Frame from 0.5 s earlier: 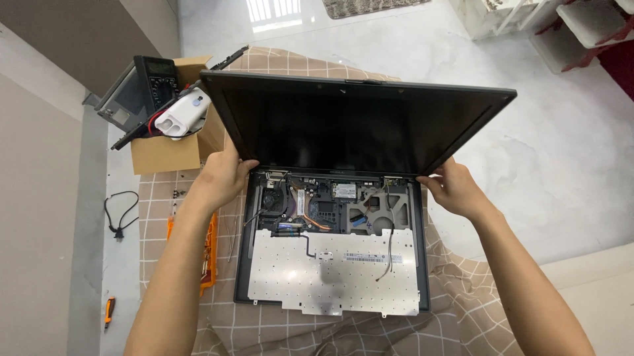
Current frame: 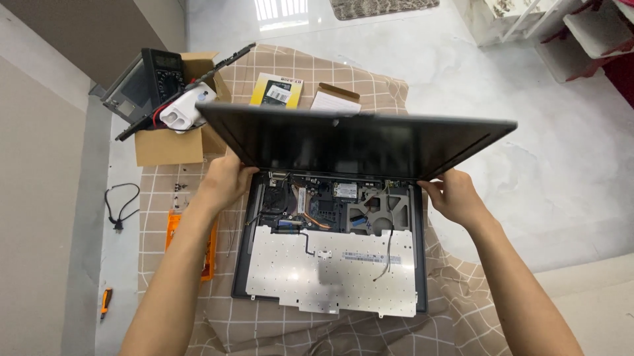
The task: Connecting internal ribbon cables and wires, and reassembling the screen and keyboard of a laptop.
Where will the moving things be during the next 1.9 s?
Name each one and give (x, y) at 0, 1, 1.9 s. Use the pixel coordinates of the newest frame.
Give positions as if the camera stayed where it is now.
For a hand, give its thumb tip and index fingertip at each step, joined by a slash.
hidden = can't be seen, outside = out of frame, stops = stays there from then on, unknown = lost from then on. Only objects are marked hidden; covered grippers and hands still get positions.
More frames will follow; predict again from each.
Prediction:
black laptop screen lid: (347, 142) (335, 150) (340, 107)
left hand: (252, 168)/(252, 157) (228, 161)/(251, 161) (244, 122)/(260, 132)
right hand: (428, 184)/(424, 162) (451, 172)/(436, 151) (438, 137)/(415, 137)

